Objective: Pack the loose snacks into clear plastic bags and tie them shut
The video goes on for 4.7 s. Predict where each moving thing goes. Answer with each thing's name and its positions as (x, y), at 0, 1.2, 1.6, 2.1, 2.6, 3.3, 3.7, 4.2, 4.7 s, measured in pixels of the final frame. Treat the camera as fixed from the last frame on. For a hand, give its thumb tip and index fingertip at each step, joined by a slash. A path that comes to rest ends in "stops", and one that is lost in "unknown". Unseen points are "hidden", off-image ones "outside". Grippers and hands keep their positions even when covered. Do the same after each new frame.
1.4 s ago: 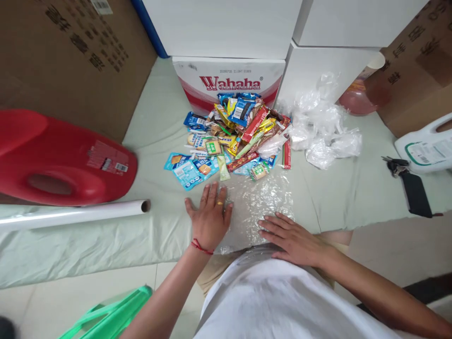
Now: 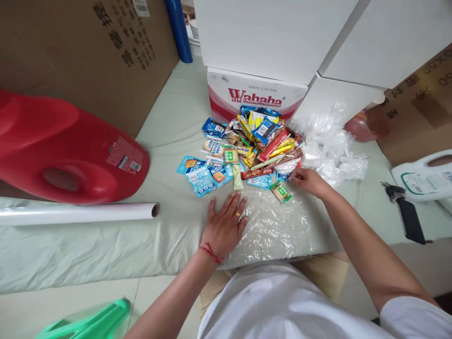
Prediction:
clear plastic film: (272, 226) (271, 224) (261, 230) (260, 229) (259, 230) (259, 231) (261, 230) stops
green-ended cracker packet: (281, 192) (229, 149) (230, 157) (273, 217) (264, 217) (263, 213) (267, 218) stops
green-ended cracker packet: (231, 156) (226, 155) (229, 163) (272, 222) (262, 221) (260, 218) (265, 222) (264, 223) hidden
right hand: (288, 180)/(292, 184) (221, 155)/(235, 144) (228, 163)/(231, 153) (274, 226)/(267, 211) (268, 227)/(262, 208) (263, 223)/(264, 209) (269, 227)/(263, 214) (264, 218)/(259, 199) (230, 142)/(228, 144)

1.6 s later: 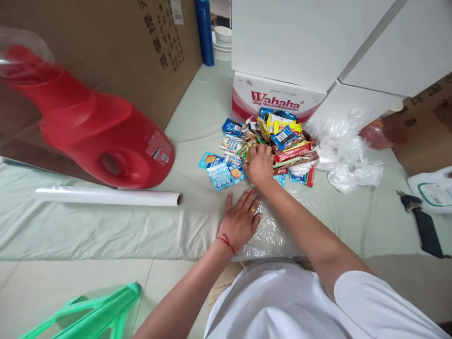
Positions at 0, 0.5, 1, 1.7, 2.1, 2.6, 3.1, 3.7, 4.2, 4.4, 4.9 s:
green-ended cracker packet: (247, 155) (286, 214) (277, 214) (277, 210) (281, 216) stops
green-ended cracker packet: (245, 161) (285, 219) (274, 218) (273, 214) (277, 219) (277, 219) hidden hidden hidden hidden hidden
white and blue round biscuit packet: (232, 144) (232, 144) (232, 144) (232, 144) (232, 144) (232, 144) (232, 144) (297, 183) (279, 214) stops
left hand: (261, 213)/(262, 198) (262, 214)/(261, 196) (259, 212)/(258, 194) (259, 212)/(258, 194) (256, 210)/(258, 194) (257, 210)/(259, 194) (255, 210)/(258, 194) (257, 210)/(259, 193) (257, 210)/(259, 193) (256, 210)/(259, 194) (241, 212)/(247, 194)
right hand: (244, 161)/(247, 151) (287, 223)/(281, 208) (280, 224)/(275, 206) (276, 220)/(277, 206) (282, 224)/(276, 211) (277, 215)/(273, 197) (249, 141)/(246, 142) (307, 176)/(310, 182) (296, 213)/(296, 211) (284, 224)/(286, 202) (326, 259)/(316, 252)

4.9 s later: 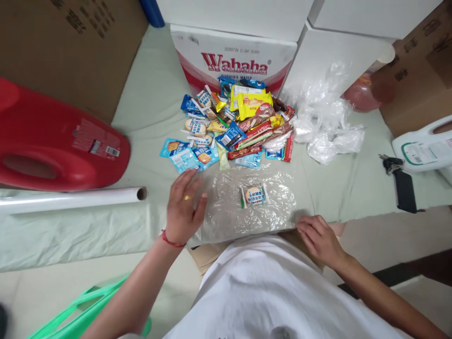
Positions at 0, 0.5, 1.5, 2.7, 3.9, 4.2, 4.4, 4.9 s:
clear plastic film: (251, 202) (253, 202) (256, 199) (256, 196) stops
left hand: (206, 200)/(209, 181) (211, 240)/(225, 239) (218, 212)/(219, 212) (211, 193)/(207, 201) (215, 183)/(214, 175) (210, 183)/(214, 176) (209, 190)/(221, 195) (236, 214)/(235, 203)
right hand: (301, 232)/(292, 226) (296, 224)/(286, 221) (298, 211)/(295, 210) (297, 198)/(296, 203) (292, 205)/(292, 203) (291, 187)/(291, 192) (286, 181)/(289, 189) (283, 181)/(286, 189)

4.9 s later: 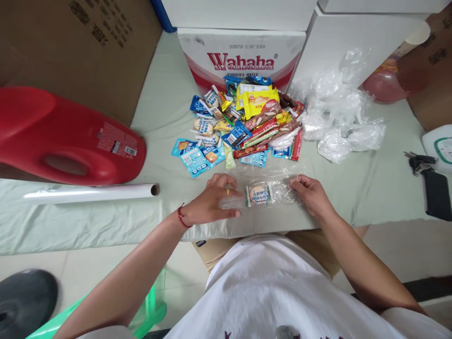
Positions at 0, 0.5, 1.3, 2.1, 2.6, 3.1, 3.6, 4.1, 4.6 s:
left hand: (239, 212)/(240, 201) (232, 194)/(225, 197) (226, 190)/(228, 189) (226, 187)/(219, 194) (225, 187)/(217, 189) (221, 196)/(221, 189) (219, 196)/(213, 198) (222, 181)/(222, 179) (214, 184)/(213, 183)
right hand: (290, 179)/(293, 188) (294, 184)/(297, 194) (296, 186)/(302, 198) (300, 187)/(304, 193) (256, 205)/(248, 189) (259, 205)/(249, 189) unknown

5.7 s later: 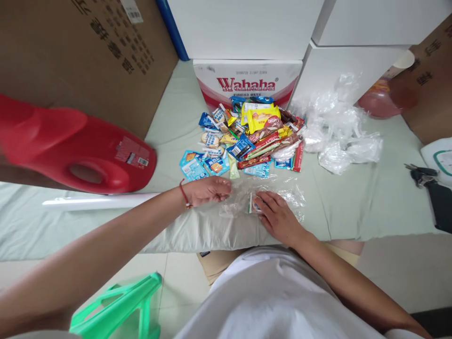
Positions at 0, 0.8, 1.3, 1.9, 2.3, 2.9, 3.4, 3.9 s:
left hand: (238, 194)/(225, 194) (255, 205)/(243, 205) (241, 200)/(232, 198) (213, 202)/(214, 232) (237, 200)/(236, 212) (259, 221)/(267, 208) (262, 215)/(271, 206) (263, 214)/(270, 208)
right hand: (262, 214)/(251, 198) (261, 214)/(251, 197) (262, 214)/(252, 198) (262, 215)/(252, 198) (260, 217)/(252, 197) (262, 220)/(256, 195) (268, 179)/(272, 175) (262, 184)/(269, 185)

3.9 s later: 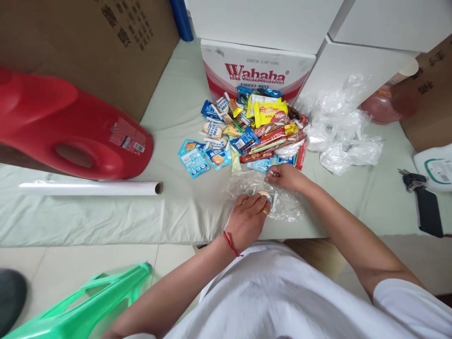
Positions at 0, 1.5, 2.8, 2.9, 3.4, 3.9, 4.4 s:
clear plastic film: (265, 196) (254, 202) (270, 201) (272, 202) stops
left hand: (265, 210)/(272, 204) (197, 191)/(198, 190) (252, 212)/(262, 195) (253, 212)/(261, 195) (262, 204)/(262, 195) stops
right hand: (264, 180)/(270, 181) (259, 209)/(246, 205) (284, 197)/(285, 200) (301, 188)/(298, 190) (301, 207)/(291, 198) (301, 209)/(298, 201) (306, 217)/(303, 217)

